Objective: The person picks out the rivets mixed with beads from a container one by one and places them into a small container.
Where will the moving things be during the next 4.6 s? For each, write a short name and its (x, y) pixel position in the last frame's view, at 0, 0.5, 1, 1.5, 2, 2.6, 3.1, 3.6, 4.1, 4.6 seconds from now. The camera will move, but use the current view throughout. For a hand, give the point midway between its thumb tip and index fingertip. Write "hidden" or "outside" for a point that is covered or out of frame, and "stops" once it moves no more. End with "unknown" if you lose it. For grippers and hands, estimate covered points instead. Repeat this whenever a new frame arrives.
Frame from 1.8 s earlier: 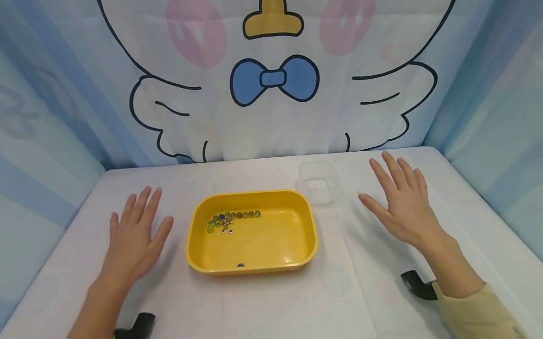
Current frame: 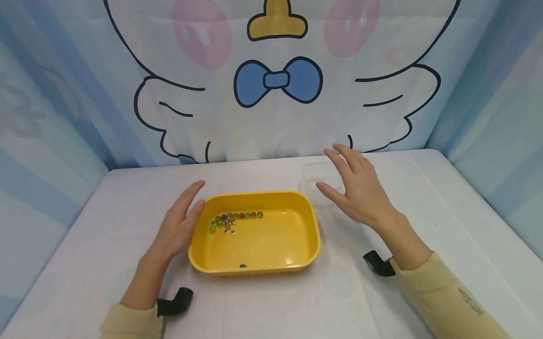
right hand: (325, 168) (313, 165) (301, 164) (285, 161) (274, 160) (269, 153) (249, 157) (237, 169) (229, 184) (229, 197)

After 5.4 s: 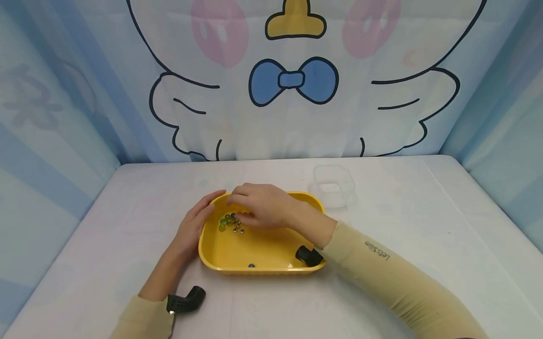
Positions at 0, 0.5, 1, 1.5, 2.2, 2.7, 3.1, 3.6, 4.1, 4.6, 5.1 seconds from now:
small silver rivet: (242, 231) (242, 231) hidden hidden (242, 231) (244, 229) (245, 225) (247, 220) (249, 215) (255, 206) (257, 193)
right hand: (233, 210) (234, 218) (238, 227) (241, 231) (245, 234) (249, 232) (249, 226) (251, 220) (252, 215) (255, 207) (258, 194)

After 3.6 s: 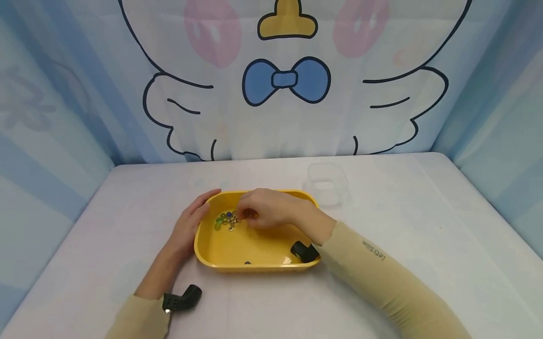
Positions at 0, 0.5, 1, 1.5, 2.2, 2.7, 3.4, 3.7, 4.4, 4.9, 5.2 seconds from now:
small silver rivet: (242, 218) (244, 214) (250, 204) (252, 191) (267, 177) (285, 167) (304, 164) (313, 162) (320, 167) (322, 167) hidden
right hand: (247, 219) (247, 213) (250, 206) (252, 193) (268, 179) (286, 170) (306, 165) (314, 163) (322, 169) stops

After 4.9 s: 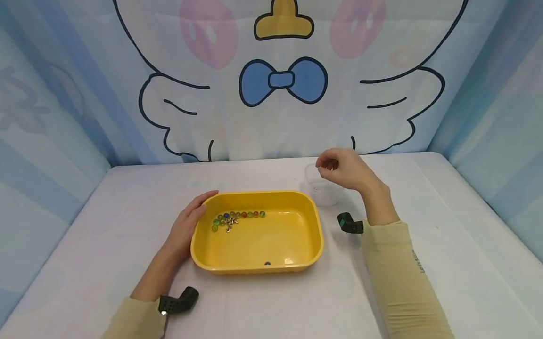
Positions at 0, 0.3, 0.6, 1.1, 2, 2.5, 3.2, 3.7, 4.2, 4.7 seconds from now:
right hand: (321, 169) (320, 167) (318, 166) (314, 162) (304, 158) (293, 158) (265, 174) (258, 180) (257, 180) (247, 190)

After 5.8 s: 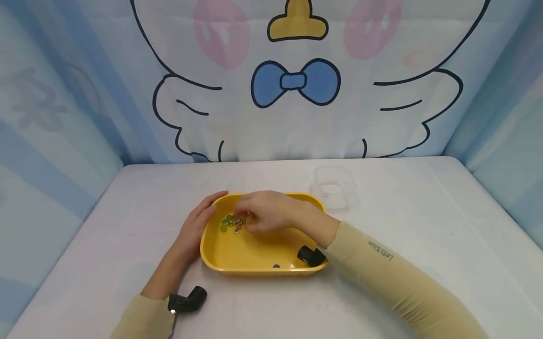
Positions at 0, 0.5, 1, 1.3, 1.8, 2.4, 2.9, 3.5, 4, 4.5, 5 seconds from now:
small silver rivet: (237, 231) (237, 231) (240, 234) (240, 236) (239, 237) (243, 229) (248, 218) (254, 203) (260, 195) (274, 183) (286, 176)
right hand: (243, 222) (240, 229) (242, 234) (243, 238) (244, 241) (249, 234) (250, 219) (254, 206) (261, 196) (274, 185) (287, 178)

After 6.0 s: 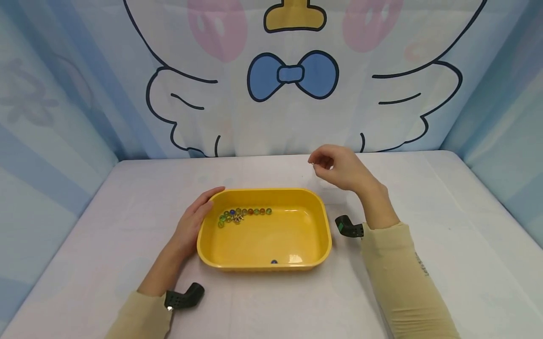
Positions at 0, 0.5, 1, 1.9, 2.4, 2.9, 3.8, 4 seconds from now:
small silver rivet: (313, 165) (325, 168) hidden hidden hidden hidden hidden hidden
right hand: (315, 166) (327, 169) (328, 166) (304, 167) (286, 175) (276, 182) (252, 199) (249, 203)

